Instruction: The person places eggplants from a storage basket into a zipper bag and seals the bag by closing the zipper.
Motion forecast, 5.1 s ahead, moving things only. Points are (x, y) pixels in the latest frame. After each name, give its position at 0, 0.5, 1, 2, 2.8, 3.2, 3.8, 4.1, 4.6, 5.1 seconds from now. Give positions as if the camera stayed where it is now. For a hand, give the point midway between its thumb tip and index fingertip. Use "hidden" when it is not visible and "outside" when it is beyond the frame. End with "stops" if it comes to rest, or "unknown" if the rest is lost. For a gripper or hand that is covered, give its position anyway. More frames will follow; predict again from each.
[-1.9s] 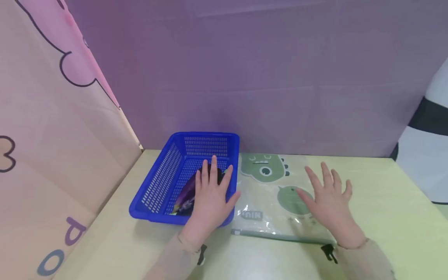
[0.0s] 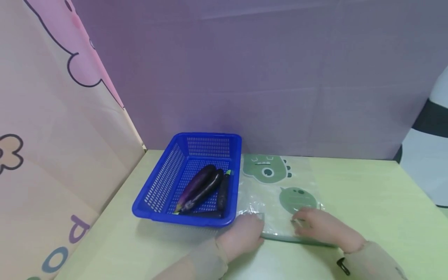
left hand: (261, 235) (257, 229) (256, 228) (258, 224) (261, 221) (265, 212) (270, 211) (269, 210) (264, 211) (257, 204)
right hand: (293, 226) (297, 234) (300, 233) (301, 210) (305, 197) stops

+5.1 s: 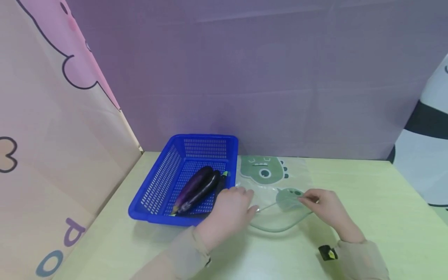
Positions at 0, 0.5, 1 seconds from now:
left hand: (253, 204) (245, 185) (237, 163)

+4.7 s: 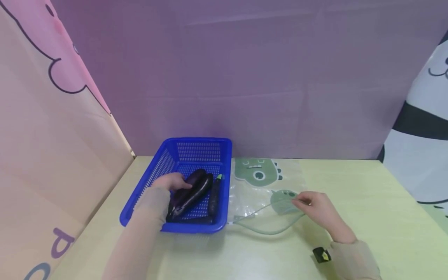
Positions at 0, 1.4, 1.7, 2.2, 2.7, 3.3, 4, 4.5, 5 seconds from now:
thick purple eggplant with pale stem: (185, 189) (179, 175) (179, 174) (178, 172) (179, 169) (182, 165) (186, 165) (190, 165) (199, 164)
left hand: (190, 185) (182, 177) (180, 173) (182, 173) (183, 166) (187, 166) (189, 160) (194, 158) (202, 157)

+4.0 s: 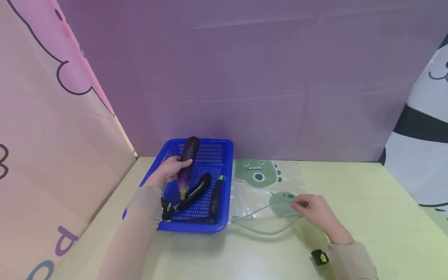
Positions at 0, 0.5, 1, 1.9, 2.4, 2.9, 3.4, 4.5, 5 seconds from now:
thick purple eggplant with pale stem: (187, 166) (191, 165) (200, 165) (218, 163) (231, 168) (240, 176) (248, 188) (257, 215) (259, 222)
left hand: (190, 161) (195, 159) (203, 158) (223, 156) (235, 160) (244, 169) (252, 180) (264, 208) (266, 219)

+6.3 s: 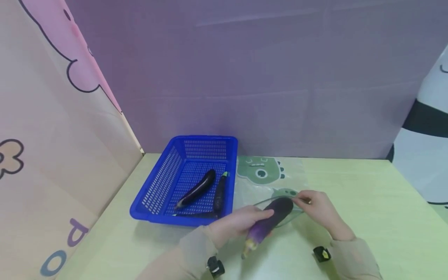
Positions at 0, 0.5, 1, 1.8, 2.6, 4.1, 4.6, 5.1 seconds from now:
thick purple eggplant with pale stem: (267, 222) (268, 223) (269, 219) (269, 217) (272, 219) (283, 212) (286, 212) (289, 205)
left hand: (276, 218) (276, 215) (275, 210) (271, 206) (274, 210) (282, 206) (286, 205) (286, 200)

